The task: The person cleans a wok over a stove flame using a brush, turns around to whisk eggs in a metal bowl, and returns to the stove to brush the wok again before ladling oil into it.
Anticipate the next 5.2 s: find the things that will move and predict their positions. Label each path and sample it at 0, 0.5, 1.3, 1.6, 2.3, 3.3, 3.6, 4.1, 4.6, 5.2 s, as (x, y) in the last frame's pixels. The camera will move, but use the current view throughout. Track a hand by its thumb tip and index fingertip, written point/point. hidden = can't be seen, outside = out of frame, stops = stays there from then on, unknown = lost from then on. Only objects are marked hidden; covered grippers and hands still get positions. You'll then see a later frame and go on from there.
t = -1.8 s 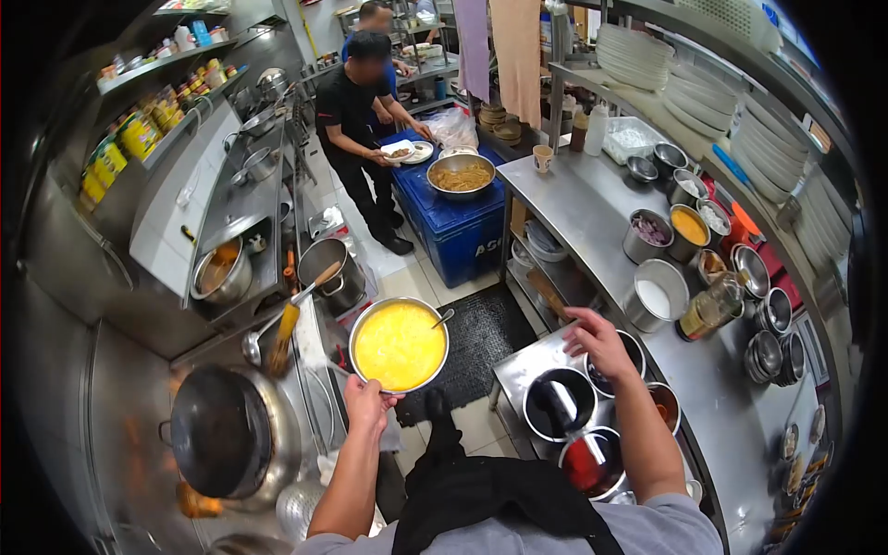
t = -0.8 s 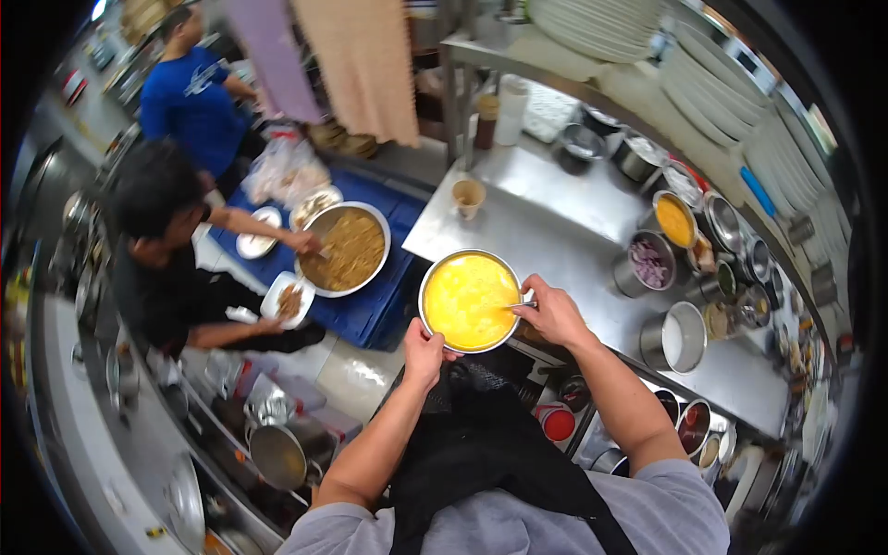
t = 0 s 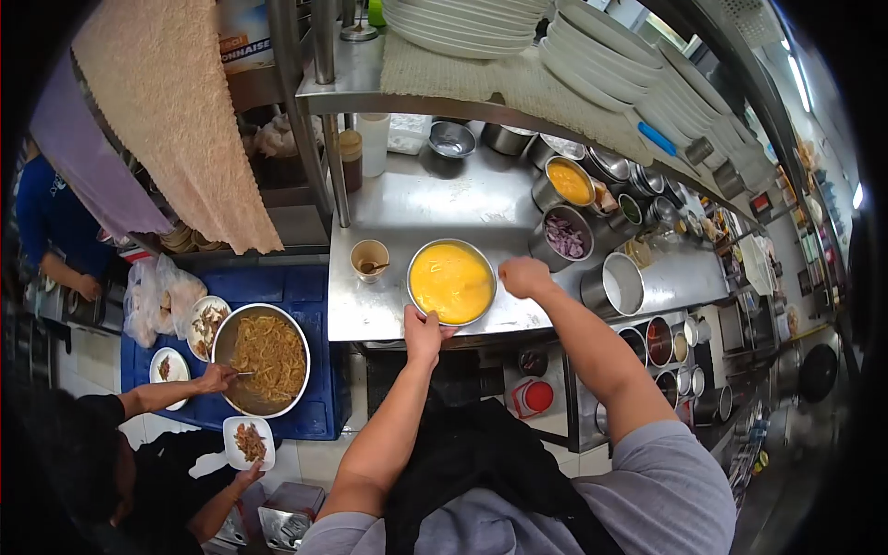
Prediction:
small metal spoon: (486, 280) (482, 264) (470, 269) (473, 256) (475, 259) (480, 272) (485, 256) (473, 278) (471, 278) (478, 257)
left hand: (435, 309)/(427, 311) (440, 298)/(434, 301) (436, 297)/(433, 299) (416, 284)/(414, 283) (434, 299)/(409, 280) (431, 294)/(411, 276) (433, 302)/(413, 288) (436, 304)/(411, 285) (432, 300)/(410, 278) (426, 298)/(405, 281)
right hand: (500, 288)/(496, 287) (499, 264)/(498, 267) (492, 269)/(486, 268) (498, 258)/(491, 259) (498, 261)/(496, 261) (497, 277)/(497, 278) (500, 266)/(500, 267) (494, 282)/(489, 281) (490, 279)/(488, 280) (511, 256)/(503, 256)

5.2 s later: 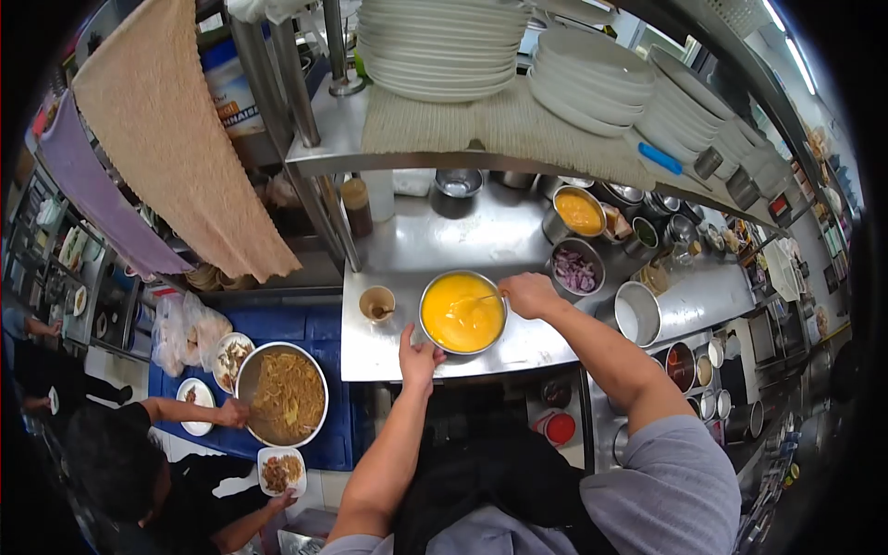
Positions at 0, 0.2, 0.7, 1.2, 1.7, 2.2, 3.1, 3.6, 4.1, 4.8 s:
small metal spoon: (484, 298) (491, 312) (488, 321) (479, 317) (469, 311) (474, 307) (483, 302) (477, 301) (486, 297) (481, 322)
left hand: (432, 341)/(412, 324) (450, 350)/(428, 333) (445, 348)/(426, 335) (440, 344)/(434, 343) (438, 342)/(429, 339) (429, 339)/(420, 333) (432, 341)/(428, 341) (444, 347)/(418, 329) (434, 347)/(408, 329) (443, 351)/(416, 336)
right hand: (513, 298)/(506, 298) (515, 316)/(508, 314) (506, 320)/(505, 319) (496, 323)/(496, 320) (488, 314)/(488, 311) (496, 317)/(494, 316) (500, 309)/(501, 311) (500, 302)/(497, 302) (504, 300)/(503, 300) (493, 318)/(489, 315)

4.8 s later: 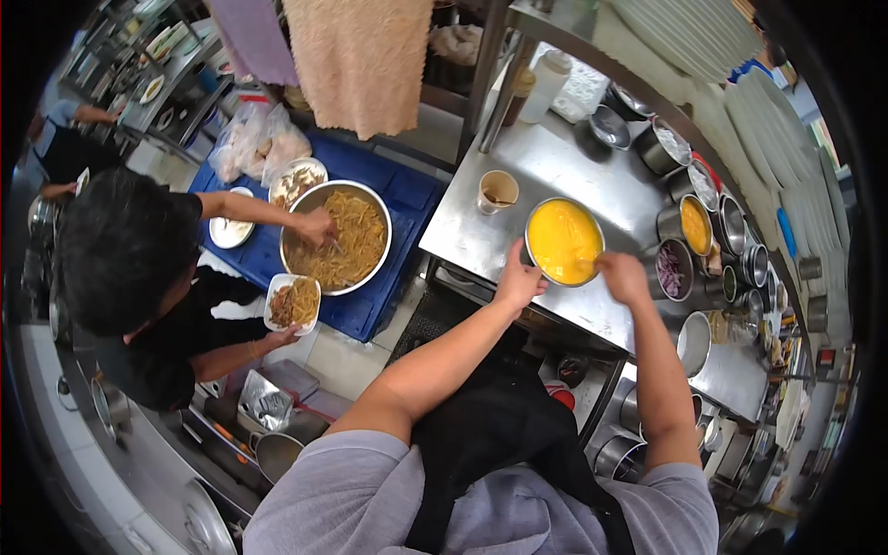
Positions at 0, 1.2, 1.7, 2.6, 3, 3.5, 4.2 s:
small metal spoon: (587, 262) (606, 238) (596, 253) (592, 253) (591, 245) (591, 254) (601, 249)
left hand: (540, 269)/(519, 242) (527, 255)/(515, 227) (539, 272)/(521, 244) (534, 266)/(523, 236) (532, 276)/(519, 248) (533, 264)/(525, 238) (540, 267)/(536, 269)
right hand: (601, 266)/(597, 262) (625, 252)/(619, 249) (614, 255)/(612, 256) (604, 256)/(604, 256) (603, 251)/(604, 251) (608, 266)/(604, 265) (619, 259)/(613, 257)

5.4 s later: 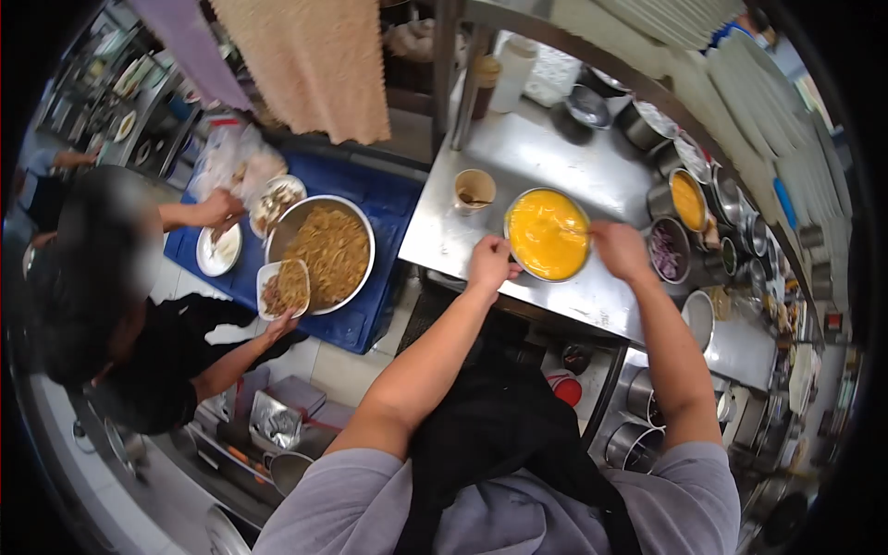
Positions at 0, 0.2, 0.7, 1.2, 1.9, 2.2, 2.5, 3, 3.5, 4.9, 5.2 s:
small metal spoon: (574, 230) (579, 249) (585, 238) (582, 252) (574, 239) (582, 242) (575, 254) (583, 249) hidden hidden hidden
left hand: (509, 240)/(509, 245) (519, 257)/(517, 260) (517, 253)/(516, 256) (514, 252)/(513, 253) (507, 238)/(506, 240) (516, 268)/(508, 254) (525, 261)/(514, 249) (509, 269)/(502, 258) (383, 477)/(379, 477) outside outside
right hand: (594, 237)/(591, 232) (589, 253)/(590, 253) (595, 250)/(590, 248) (597, 254)/(597, 254) (591, 239)/(589, 242) (599, 252)/(598, 251) (593, 262)/(590, 260) (595, 260)/(596, 257) (497, 289)/(473, 278) outside outside

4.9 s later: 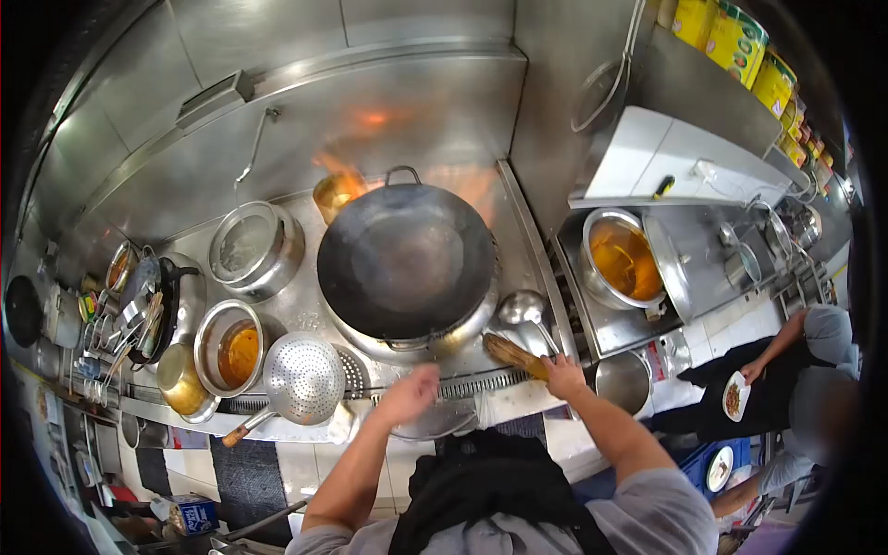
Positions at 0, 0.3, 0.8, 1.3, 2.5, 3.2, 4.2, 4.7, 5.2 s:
bamboo wok brush with yellow handle: (519, 358) (530, 358) (562, 249) (433, 200) (471, 248) (479, 178) (493, 225) (509, 369) (515, 370)
long metal ladle with wooden grip: (542, 333) (542, 333) (542, 333) (542, 333) (542, 333) (542, 333) (542, 333) (542, 333) (550, 352)
left hand: (432, 388)/(435, 372) (418, 341)/(417, 326) (420, 345)/(417, 337) (417, 343)/(415, 343) (408, 344)/(406, 344) (409, 350)/(409, 348) (402, 356)/(406, 352) (409, 365)/(411, 346) (521, 461)/(512, 435)
right hand: (549, 385)/(545, 357) (548, 384)/(547, 362) (574, 285)/(555, 273) (436, 220)/(452, 200) (497, 264)/(489, 253) (461, 217)/(482, 191) (507, 258)/(503, 223) (517, 393)/(516, 371) (593, 443)/(602, 424)

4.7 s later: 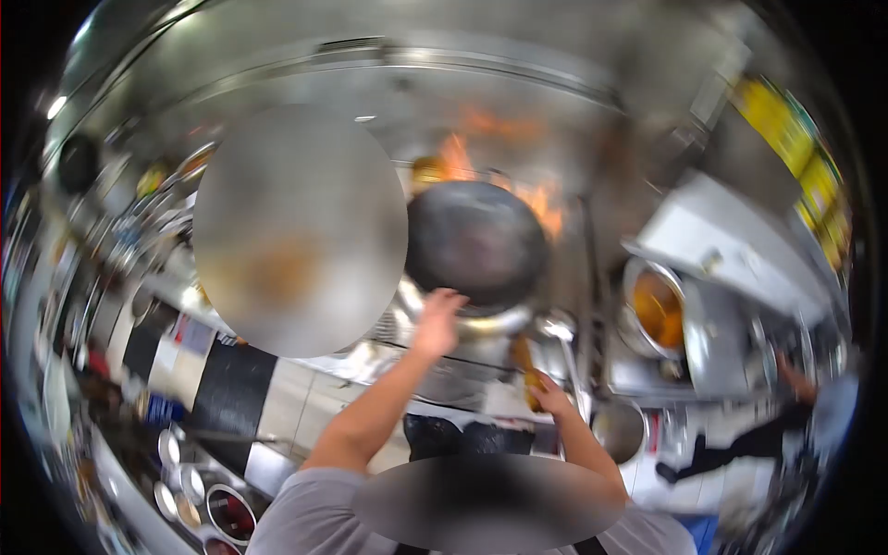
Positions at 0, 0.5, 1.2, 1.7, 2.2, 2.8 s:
long metal ladle with wooden grip: (570, 364) (578, 378) (670, 360) (648, 320) (522, 305) (500, 286)
left hand: (454, 315)/(462, 299) (504, 464)/(506, 437) (510, 448)/(506, 420) (503, 452)/(503, 427) (495, 444)/(498, 421) (518, 431)/(512, 420)
right hand: (529, 390)/(534, 372) (577, 466)/(591, 452) (667, 419)/(680, 392) (657, 394)/(662, 364) (527, 345)/(533, 322) (525, 304)/(517, 291)

